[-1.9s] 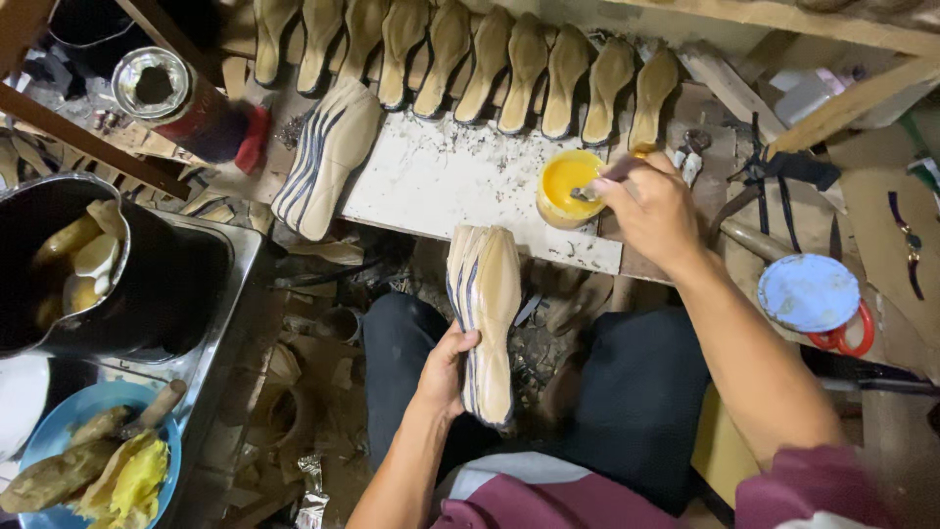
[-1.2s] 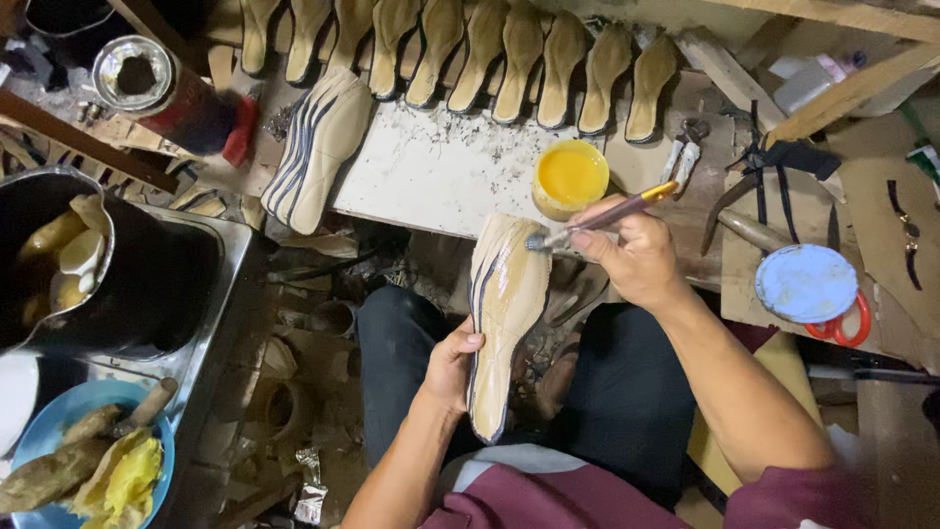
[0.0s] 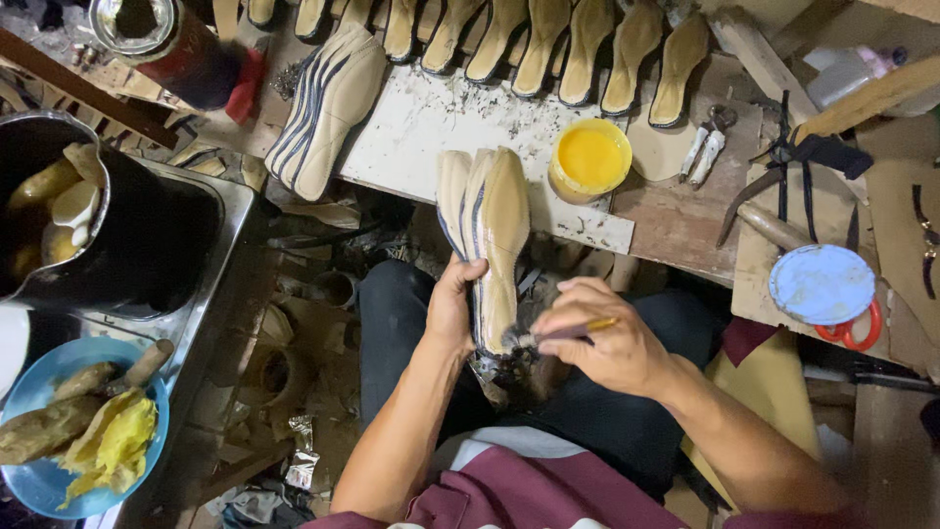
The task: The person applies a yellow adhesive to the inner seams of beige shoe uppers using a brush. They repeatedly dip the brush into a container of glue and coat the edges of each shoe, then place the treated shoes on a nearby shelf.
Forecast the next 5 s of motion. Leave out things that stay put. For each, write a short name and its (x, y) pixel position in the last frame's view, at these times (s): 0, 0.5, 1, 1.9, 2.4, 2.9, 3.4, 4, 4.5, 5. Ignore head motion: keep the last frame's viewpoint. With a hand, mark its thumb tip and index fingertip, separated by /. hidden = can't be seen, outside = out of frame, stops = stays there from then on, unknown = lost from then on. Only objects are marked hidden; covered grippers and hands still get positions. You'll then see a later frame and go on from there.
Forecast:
purple-handled glue brush with yellow tip: (560, 332) (584, 319) (547, 358) (620, 311) (586, 337) (555, 349) (613, 315) (547, 287) (572, 223) outside
beige shoe insole with dark edging: (501, 251) (511, 250) (510, 240) (523, 266) (514, 273) (519, 256) (476, 236) (461, 235) (454, 163) outside
beige shoe insole with dark edging: (476, 247) (486, 245) (486, 233) (496, 257) (489, 262) (496, 250) (451, 239) (433, 234) (384, 253) (406, 259)
beige shoe insole with dark edging: (457, 238) (464, 240) (465, 228) (475, 248) (470, 253) (474, 243) (426, 237) (400, 234) (359, 250) (380, 255)
left hand: (480, 264)/(491, 229) (495, 266)/(497, 228) (500, 258)/(496, 218) (498, 281)/(513, 245) (489, 289)/(505, 248) (503, 274)/(508, 233) (464, 256)/(456, 217) (449, 261)/(440, 223) (380, 263)/(389, 237) (399, 268)/(409, 248)
right hand: (543, 344)/(548, 327) (554, 332)/(559, 311) (541, 349)/(534, 339) (580, 322)/(585, 305) (566, 351)/(567, 333) (533, 352)/(536, 339) (590, 323)/(594, 300) (530, 316)/(534, 266) (538, 259)/(552, 198) outside

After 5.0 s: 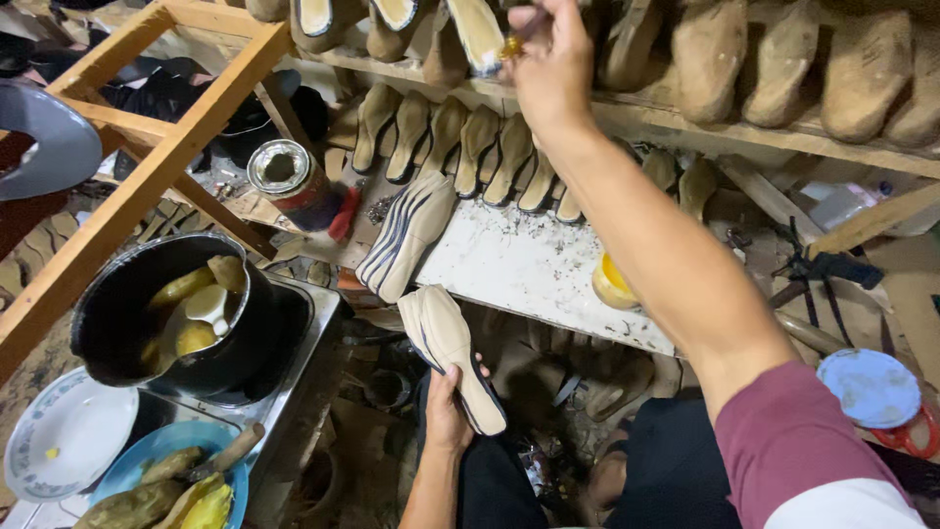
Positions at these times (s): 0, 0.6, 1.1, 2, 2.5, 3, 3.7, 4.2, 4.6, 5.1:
purple-handled glue brush with yellow tip: (523, 32) (474, 13) (475, 13) (470, 28) (587, 216) (649, 249) (629, 317) (612, 347) (592, 398) (583, 462)
beige shoe insole with dark edging: (474, 29) (452, 21) (454, 23) (443, 24) hidden hidden hidden hidden hidden hidden
beige shoe insole with dark edging: (458, 359) (460, 359) (461, 358) (461, 357) (461, 363) (518, 390) (558, 413) (570, 411) (559, 395) (528, 371)
beige shoe insole with dark edging: (435, 354) (436, 356) (436, 355) (435, 354) (437, 357) (490, 372) (528, 389) (542, 388) (531, 376) (496, 358)
left hand: (453, 366)/(460, 348) (454, 367)/(462, 346) (454, 366)/(463, 345) (451, 363)/(464, 346) (466, 376)/(463, 353) (513, 399)/(521, 376) (554, 427)/(554, 376) (554, 407)/(573, 376) (540, 383)/(569, 379) (511, 363)/(521, 341)
right hand: (517, 50)/outside (475, 11)/(469, 1) (483, 28)/outside (479, 37)/(477, 1) (571, 227)/(565, 210) (639, 257)/(648, 253) (610, 334)/(612, 318) (594, 369)/(590, 360) (583, 419)/(580, 405) (586, 475)/(589, 451)

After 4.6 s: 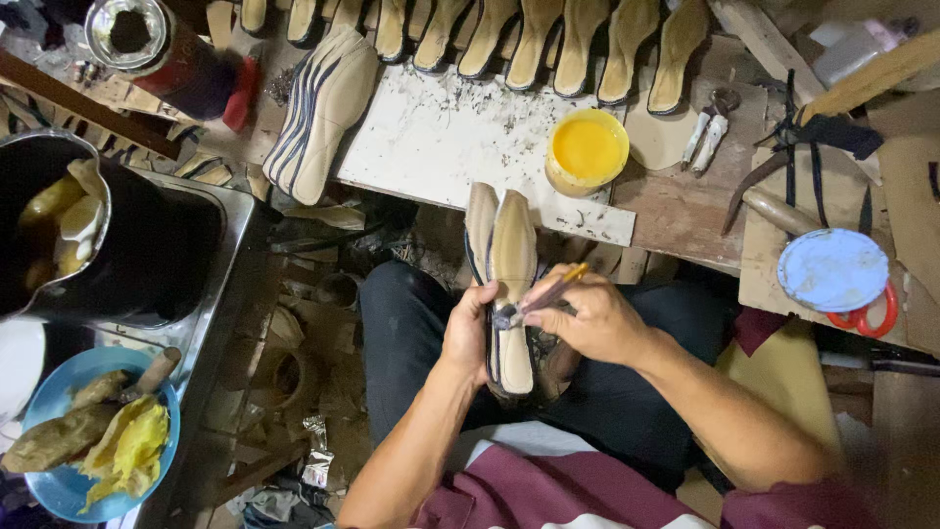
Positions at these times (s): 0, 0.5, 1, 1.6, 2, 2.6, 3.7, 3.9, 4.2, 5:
purple-handled glue brush with yellow tip: (540, 295) (526, 360) (626, 123) (617, 176) (592, 219) (572, 256) (541, 369) (543, 385) (559, 312) (581, 325)
beige shoe insole with dark edging: (513, 291) (478, 270) (478, 290) (496, 305) (503, 300) (506, 278) (496, 255) (500, 252) (525, 263) (519, 279)
beige shoe insole with dark edging: (483, 273) (444, 257) (446, 271) (469, 280) (476, 273) (476, 257) (462, 241) (463, 235) (492, 242) (486, 254)
left hand: (492, 281)/(525, 274) (459, 262)/(472, 237) (460, 289)/(466, 252) (472, 300)/(495, 275) (481, 294)/(501, 258) (485, 275)/(500, 240) (477, 251)/(483, 219) (480, 247)/(486, 212) (506, 262)/(510, 225) (498, 278)/(509, 242)
right hand: (530, 318)/(528, 303) (529, 372)/(532, 350) (604, 138)/(618, 130) (597, 200)/(595, 187) (569, 237)/(568, 228) (550, 275)/(546, 266) (528, 377)/(528, 359) (531, 385)/(531, 365) (534, 321)/(543, 302) (555, 337)/(557, 319)

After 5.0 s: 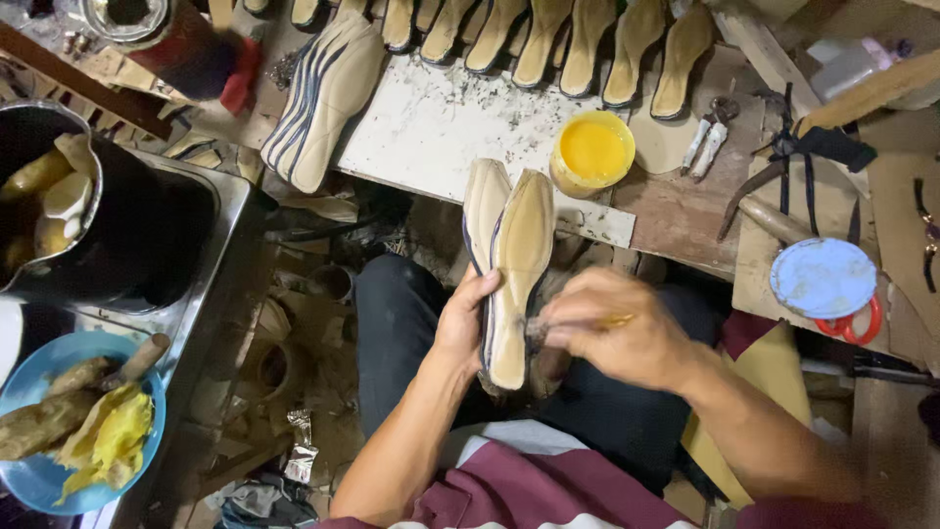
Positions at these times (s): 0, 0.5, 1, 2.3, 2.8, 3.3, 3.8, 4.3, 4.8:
purple-handled glue brush with yellow tip: (580, 323) (585, 280) (553, 325) (643, 150) (644, 173) (561, 283) (599, 278) (526, 277) (589, 81)
beige shoe insole with dark edging: (517, 276) (514, 297) (502, 270) (480, 257) (485, 268) (496, 269) (460, 241) (436, 230) outside
beige shoe insole with dark edging: (485, 250) (486, 264) (468, 245) (440, 239) (449, 249) (459, 248) (418, 231) (397, 236) (381, 260)
left hand: (496, 275)/(508, 239) (490, 301)/(516, 263) (477, 272)/(489, 231) (457, 264)/(463, 222) (461, 270)/(471, 232) (474, 271)/(483, 231) (439, 252)/(432, 209) (415, 247)/(403, 204) (375, 260)/(380, 230)
right hand: (554, 335)/(557, 317) (569, 292)/(569, 278) (542, 340)/(540, 321) (624, 155)/(630, 148) (627, 178)/(623, 182) (546, 299)/(545, 290) (573, 290)/(572, 265) (515, 312)/(518, 258) (555, 127)/(567, 65)

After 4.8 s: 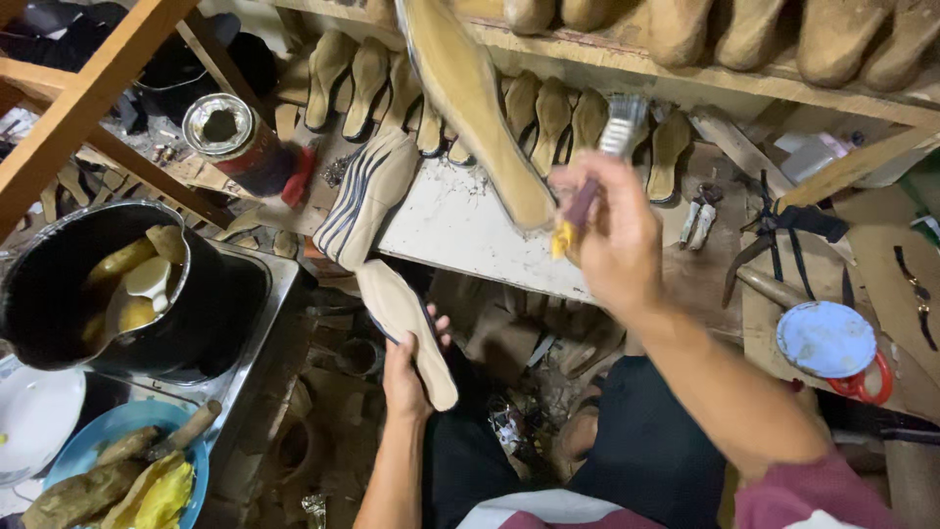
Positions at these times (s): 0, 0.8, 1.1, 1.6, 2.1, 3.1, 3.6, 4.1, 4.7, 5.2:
purple-handled glue brush with yellow tip: (595, 176) outside (466, 3) (561, 209) (619, 202) (605, 287) (563, 352) (566, 368) (602, 275) (627, 211)
beige shoe insole with dark edging: (476, 106) hidden hidden (456, 3) hidden hidden hidden hidden hidden hidden
beige shoe insole with dark edging: (408, 332) (420, 330) (421, 329) (420, 336) (486, 368) (534, 386) (529, 369) (517, 330) (496, 325) (502, 356)
left hand: (404, 331)/(407, 304) (419, 338)/(423, 302) (420, 337)/(425, 302) (421, 344)/(412, 305) (485, 374)/(489, 326) (539, 401)/(532, 319) (479, 336)/(530, 313) (495, 328)/(509, 288) (478, 327)/(480, 284) (484, 354)/(493, 308)
right hand: (568, 212)/(576, 165) outside outside (548, 219)/(549, 205) (606, 212)/(615, 208) (576, 294)/(582, 283) (553, 373)/(550, 363) (546, 387)/(549, 371) (574, 388)/(580, 375) (612, 221)/(621, 221)

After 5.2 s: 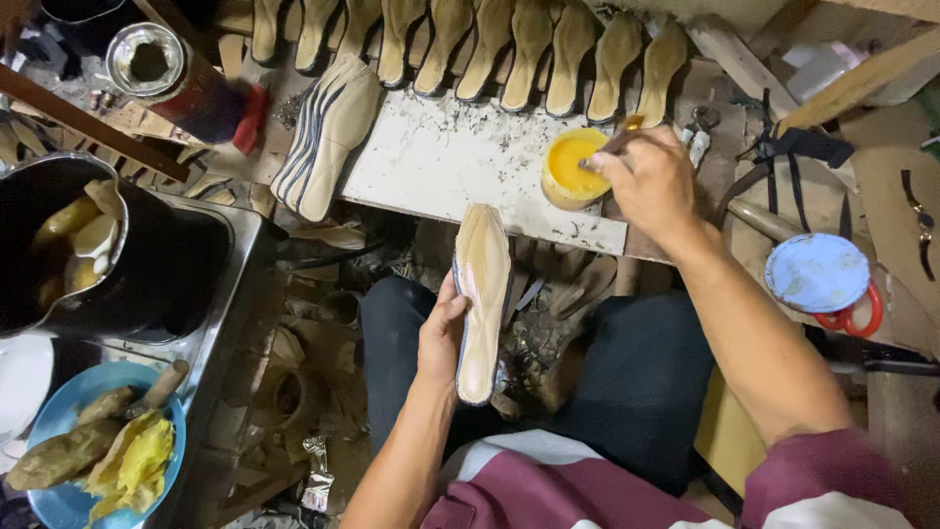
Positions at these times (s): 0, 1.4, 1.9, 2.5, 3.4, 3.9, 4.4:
purple-handled glue brush with yellow tip: (613, 143) (545, 326) (551, 340) (567, 329) (562, 339) (572, 333) (562, 372)
beige shoe insole with dark edging: (480, 303) (494, 289) (491, 276) (494, 264) (516, 280) (516, 293) (499, 274)
left hand: (460, 301)/(471, 254) (476, 296)/(484, 245) (473, 277)/(475, 230) (473, 267)/(477, 221) (497, 287)/(504, 234) (494, 299)/(506, 244) (478, 280)/(483, 227)
right hand: (596, 155)/(606, 155) (535, 345)/(533, 331) (535, 361)/(535, 348) (540, 339)/(543, 317) (543, 354)/(548, 332) (554, 358)/(554, 338) (546, 394)/(546, 377)

